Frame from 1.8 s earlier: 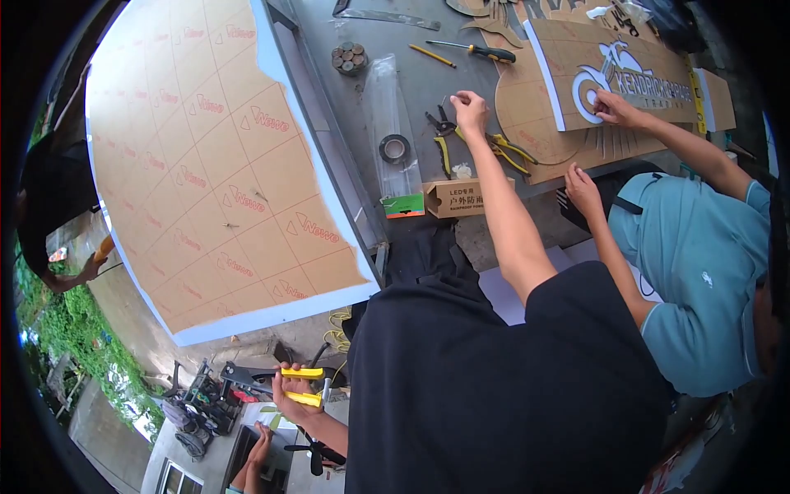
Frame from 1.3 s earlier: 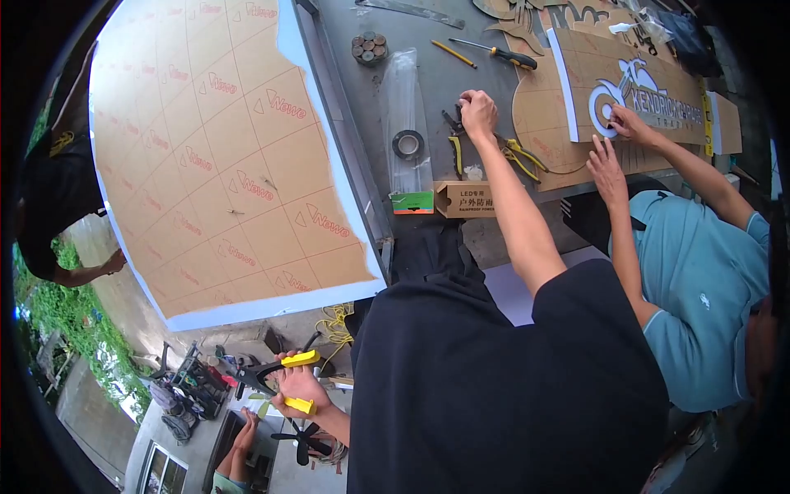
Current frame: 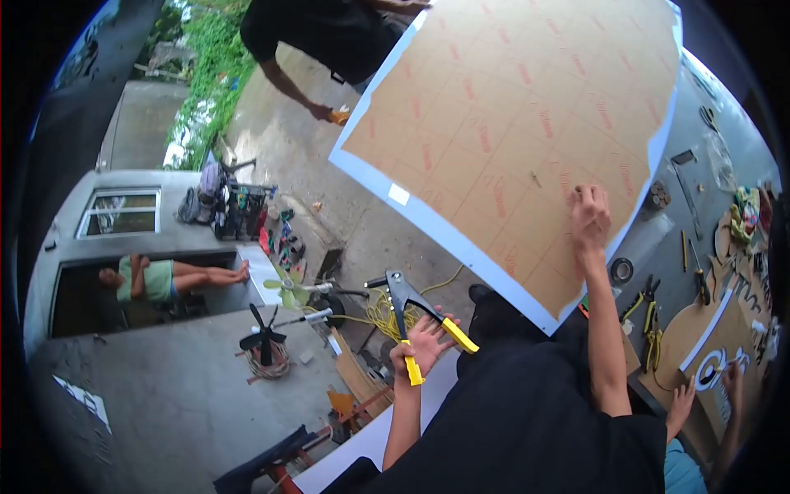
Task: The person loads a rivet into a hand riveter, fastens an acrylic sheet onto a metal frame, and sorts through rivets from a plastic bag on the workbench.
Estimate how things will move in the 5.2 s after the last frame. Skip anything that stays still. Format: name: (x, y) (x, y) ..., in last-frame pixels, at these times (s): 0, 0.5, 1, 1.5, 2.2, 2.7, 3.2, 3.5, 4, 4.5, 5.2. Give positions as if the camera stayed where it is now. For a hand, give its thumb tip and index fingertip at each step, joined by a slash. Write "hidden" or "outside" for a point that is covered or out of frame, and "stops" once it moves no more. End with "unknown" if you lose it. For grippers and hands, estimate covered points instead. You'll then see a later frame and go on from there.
black hand riveter with yellow grips: (409, 309) (387, 321) (337, 315) (318, 307) (353, 283) (369, 254) (333, 226) (314, 225) (333, 228) (347, 219) (352, 209)
silver blind rivet: (576, 191) (383, 280) (290, 296) (278, 288) (314, 248) (353, 211) (366, 196) (351, 204) (372, 200) hidden hidden
left hand: (411, 351)/(439, 308) (396, 371)/(405, 321) (341, 355)/(332, 305) (326, 344)/(309, 294) (365, 321)/(343, 270) (366, 292)/(364, 243) (317, 251)/(339, 222) (287, 241)/(324, 235) (309, 255)/(331, 241) (320, 243)/(339, 231) (332, 209)/(339, 214)
right hand: (578, 193)/(580, 189) (390, 278)/(392, 273) (280, 301)/(280, 294) (269, 292)/(265, 288) (309, 251)/(305, 247) (343, 213)/(339, 209) (355, 191)/(360, 192) (342, 198)/(346, 197) (365, 199)/(362, 198) (388, 202)/(385, 199) (346, 220)/(347, 219)

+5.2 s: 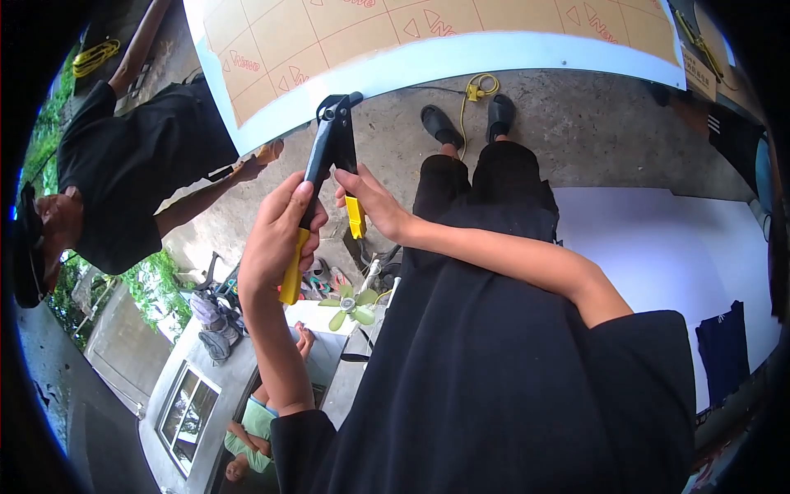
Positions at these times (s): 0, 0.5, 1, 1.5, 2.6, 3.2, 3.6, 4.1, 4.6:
left hand: (306, 182)/(323, 180) (312, 183)/(325, 200) (338, 262)/(296, 198) (368, 219)/(357, 211) (294, 229)/(283, 198) (361, 229)/(340, 206) (364, 216)/(337, 198) (315, 242)/(299, 208) (324, 229)/(301, 196)
right hand: (341, 174)/(337, 179) (303, 185)/(322, 172) (303, 189)/(325, 175) (321, 189)/(332, 194) (368, 157)/(342, 187) (323, 194)/(335, 206) (333, 199)/(354, 192) (356, 174)/(351, 196) (342, 194)/(352, 187)

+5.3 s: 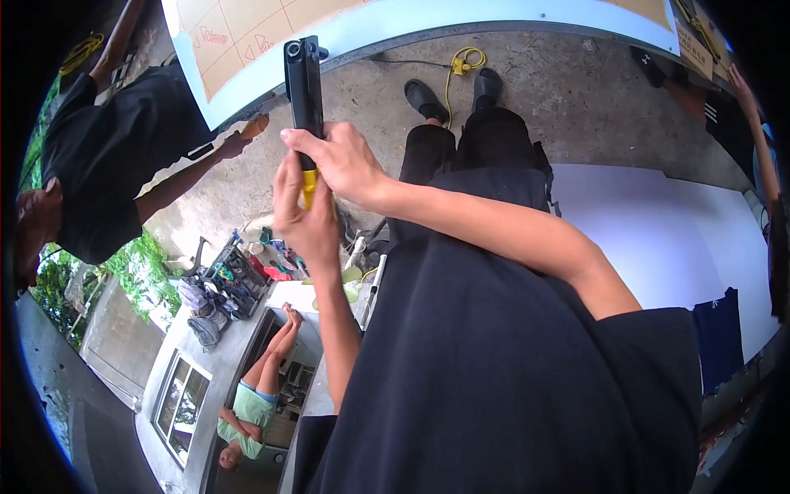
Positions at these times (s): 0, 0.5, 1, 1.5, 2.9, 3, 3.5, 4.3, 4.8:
black hand riveter with yellow grips: (305, 105) (293, 124) (195, 348) (235, 332) (644, 137) (660, 112) (656, 70) (685, 95) (730, 145)
left hand: (324, 175)/(293, 148) (294, 223)/(263, 193) (277, 407)/(235, 407) (299, 362)/(274, 356) (634, 198)/(657, 159) (664, 157)/(673, 124) (681, 117)/(676, 90) (703, 149)/(703, 110) (321, 54)/(288, 62)
right hand: (289, 135)/(309, 165) (314, 155)/(331, 150) (277, 226)/(287, 251) (273, 285)/(288, 305) (618, 145)/(592, 143) (643, 129)/(615, 123) (632, 89)/(618, 91) (683, 116)/(651, 97) (751, 190)/(708, 140)

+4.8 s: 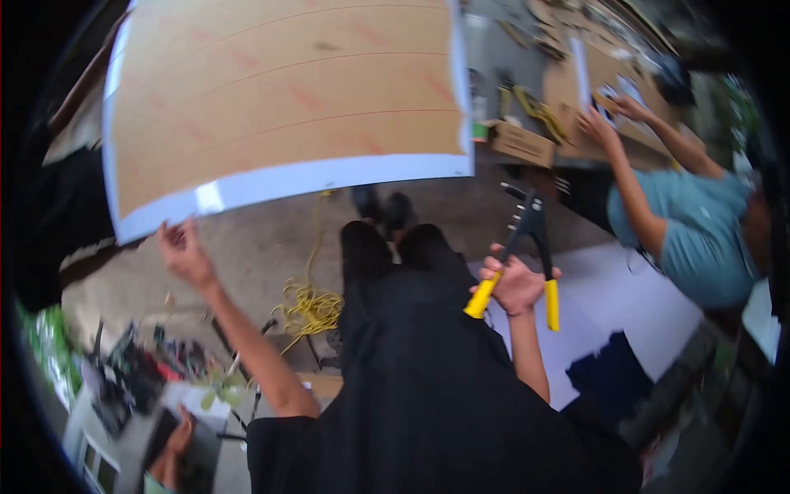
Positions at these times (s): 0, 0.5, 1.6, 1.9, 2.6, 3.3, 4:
black hand riveter with yellow grips: (528, 241) (533, 256) (557, 105) (526, 40) (505, 95) (509, 105) (497, 97)
clear plastic bag of rivets: outside outside outside outside outside (503, 61) (497, 66)
left hand: (187, 218)/(168, 219) (190, 210)/(188, 209) (539, 72)/(526, 76) (526, 59)/(519, 61) (516, 115)/(499, 105) (521, 124)/(503, 118) (501, 117)/(476, 95)
right hand: (561, 270)/(498, 247) (560, 304)/(502, 272) (552, 122)/(555, 128) (546, 55)/(531, 56) outside (523, 63)/(532, 71) (514, 69)/(517, 65)

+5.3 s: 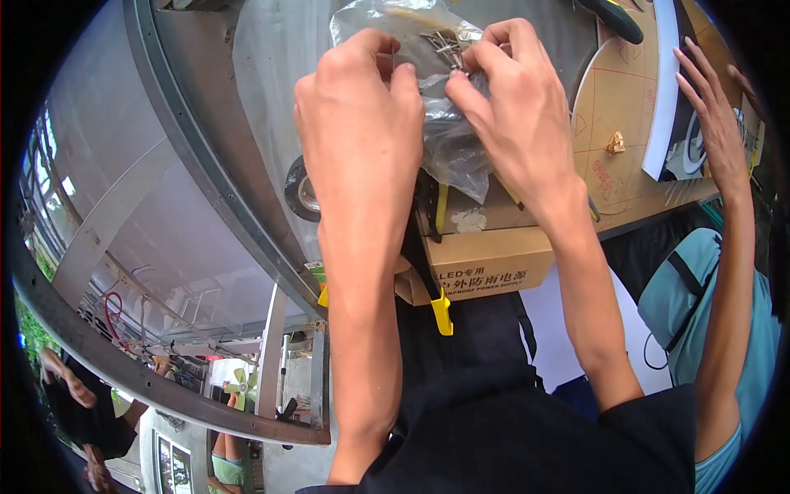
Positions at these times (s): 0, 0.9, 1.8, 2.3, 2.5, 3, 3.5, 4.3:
clear plastic bag of rivets: (434, 93) (425, 97) (409, 91) (409, 91) (409, 91) (412, 97) (472, 96) (476, 109)
silver blind rivet: hidden (363, 83) (391, 86) (348, 140) (344, 133) (334, 126) hidden hidden
silver blind rivet: hidden (443, 74) (450, 109) (367, 114) (358, 116) (354, 119) hidden hidden
left hand: (400, 65)/(390, 47) (372, 67)/(375, 56) (406, 80)/(397, 60) (327, 91)/(332, 69) (321, 94)/(330, 73) (320, 101)/(324, 75) (415, 38)/(423, 18) (460, 144)/(458, 114)
right hand: (454, 73)/(466, 59) (464, 88)/(468, 66) (468, 117)/(470, 101) (438, 85)/(450, 72) (442, 53)/(439, 30) (448, 51)/(457, 34) (522, 111)/(532, 73) (563, 130)/(583, 111)

